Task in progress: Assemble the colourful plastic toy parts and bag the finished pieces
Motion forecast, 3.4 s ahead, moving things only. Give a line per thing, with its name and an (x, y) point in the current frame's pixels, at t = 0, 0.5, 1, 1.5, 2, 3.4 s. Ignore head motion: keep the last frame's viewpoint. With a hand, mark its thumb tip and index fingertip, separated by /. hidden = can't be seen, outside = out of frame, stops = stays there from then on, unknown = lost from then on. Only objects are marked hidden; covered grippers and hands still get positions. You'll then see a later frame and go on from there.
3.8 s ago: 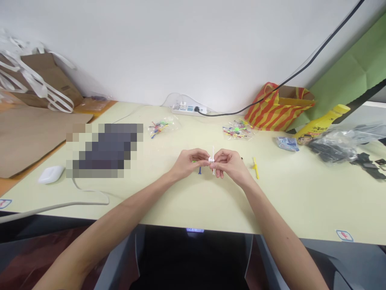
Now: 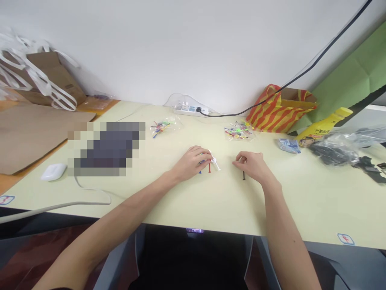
black plastic toy piece: (243, 172) (239, 157) (241, 163) (243, 165) (241, 157) (239, 158)
left hand: (210, 162)/(214, 161) (228, 170)/(234, 156) (235, 162)/(238, 163) (231, 158)/(234, 156) (227, 162)/(232, 163) (234, 158)/(240, 151)
right hand: (234, 162)/(237, 164) (237, 162)/(232, 158) (242, 163)/(243, 161) (242, 164)/(239, 162) (241, 157)/(239, 153) (236, 155)/(239, 152)

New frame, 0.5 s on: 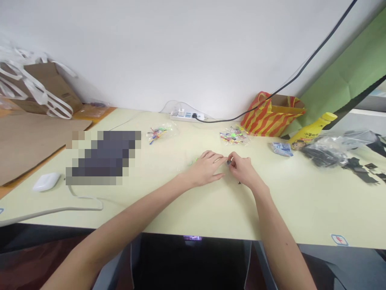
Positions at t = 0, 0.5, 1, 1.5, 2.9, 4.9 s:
black plastic toy piece: (230, 164) (235, 170) (236, 171) (233, 163) (230, 163) (224, 178)
left hand: (224, 175)/(229, 161) (230, 167)/(233, 168) (226, 163)/(229, 161) (223, 167)/(228, 168) (229, 164)/(235, 157) (235, 168)/(243, 168)
right hand: (233, 167)/(228, 163) (238, 167)/(239, 166) (238, 169)/(234, 167) (236, 162)/(234, 158) (230, 160)/(233, 157) (225, 162)/(229, 164)

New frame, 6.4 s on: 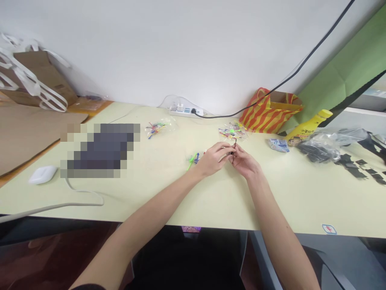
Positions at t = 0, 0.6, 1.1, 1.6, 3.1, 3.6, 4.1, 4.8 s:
black plastic toy piece: (233, 153) (234, 152) (231, 150) (230, 150) (229, 151) (228, 156) (222, 164) (217, 155)
left hand: (230, 157)/(236, 152) (233, 154)/(235, 149) (230, 153)/(233, 148) (229, 152)/(232, 147) (228, 153)/(232, 150) (229, 158)/(231, 155) (221, 160)/(223, 160) (241, 163)/(251, 158)
right hand: (234, 149)/(236, 145) (234, 150)/(236, 145) (232, 149)/(232, 149) (230, 148)/(230, 149) (230, 153)/(229, 150) (252, 142)/(257, 148) (249, 155)/(250, 160) (247, 169)/(248, 169)

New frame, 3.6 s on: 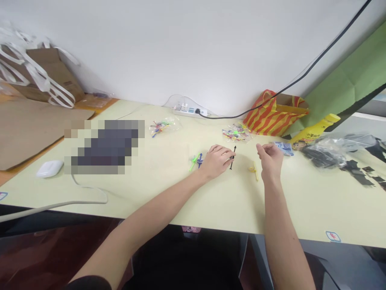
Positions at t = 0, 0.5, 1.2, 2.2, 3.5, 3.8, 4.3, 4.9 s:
black plastic toy piece: (233, 157) (226, 165) (221, 155) stops
yellow plastic toy piece: (254, 170) (254, 170) hidden hidden (244, 164) stops
left hand: (233, 160)/(235, 157) (225, 161)/(227, 161) (245, 165)/(255, 160) (243, 173)/(244, 170) (244, 166)/(246, 162) stops
right hand: (257, 144)/(261, 150) (253, 157)/(254, 163) (251, 172)/(252, 172) (245, 173)/(243, 170) (246, 167)/(244, 163) (245, 165)/(246, 164) stops

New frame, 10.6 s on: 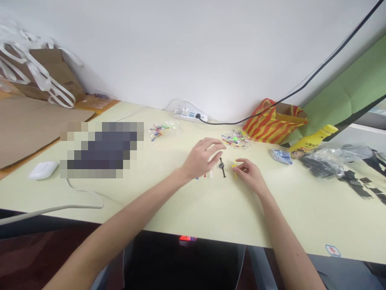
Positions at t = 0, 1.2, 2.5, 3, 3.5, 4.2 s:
green plastic toy piece: hidden (186, 167) (197, 159) (197, 161) (197, 158) (196, 163)
empty clear plastic bag: (173, 162) (169, 163) (173, 170) (173, 169) (170, 170) (174, 171)
left hand: (221, 155)/(227, 150) (185, 174)/(188, 151) (187, 166)/(190, 159) (186, 165)/(187, 162) (184, 160)/(186, 158) (185, 156)/(188, 157)
right hand: (233, 168)/(235, 163) (191, 167)/(189, 166) (193, 164)/(198, 162) (192, 166)/(195, 154) (206, 161)/(196, 153) (205, 159)/(198, 157)

